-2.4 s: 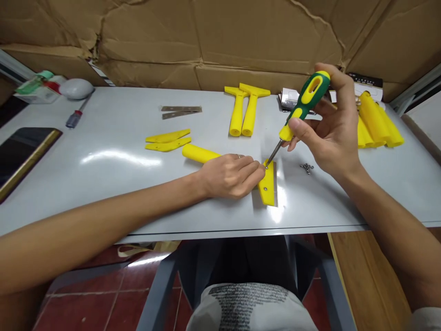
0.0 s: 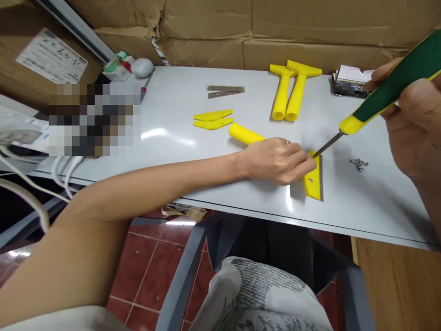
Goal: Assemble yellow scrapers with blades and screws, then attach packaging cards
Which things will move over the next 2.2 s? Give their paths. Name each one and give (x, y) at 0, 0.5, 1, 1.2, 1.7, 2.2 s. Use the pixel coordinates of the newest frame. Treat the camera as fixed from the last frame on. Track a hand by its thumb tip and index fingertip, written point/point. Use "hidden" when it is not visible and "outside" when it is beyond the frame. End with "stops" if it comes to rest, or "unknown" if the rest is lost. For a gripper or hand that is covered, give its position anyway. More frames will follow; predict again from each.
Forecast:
green and yellow screwdriver: hidden (385, 98) (386, 94) (389, 96) (395, 94) (369, 108)
left hand: (309, 155)/(303, 161) (306, 153)/(301, 160) (309, 156)/(301, 161) (307, 156)/(301, 160) (309, 155)/(302, 159) (296, 189)/(306, 161)

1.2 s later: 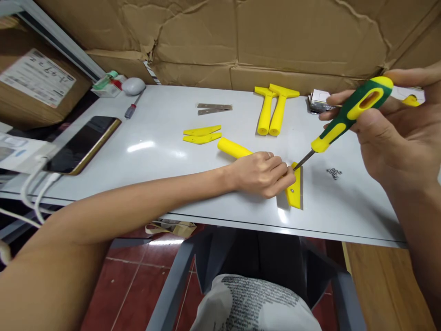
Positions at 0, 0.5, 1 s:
green and yellow screwdriver: (341, 122) (342, 123) (328, 131)
left hand: (289, 168)/(284, 172) (290, 167)/(285, 171) (282, 199)/(289, 172)
right hand: (342, 134)/(379, 82) (341, 142)/(393, 76) (318, 151)/(365, 92)

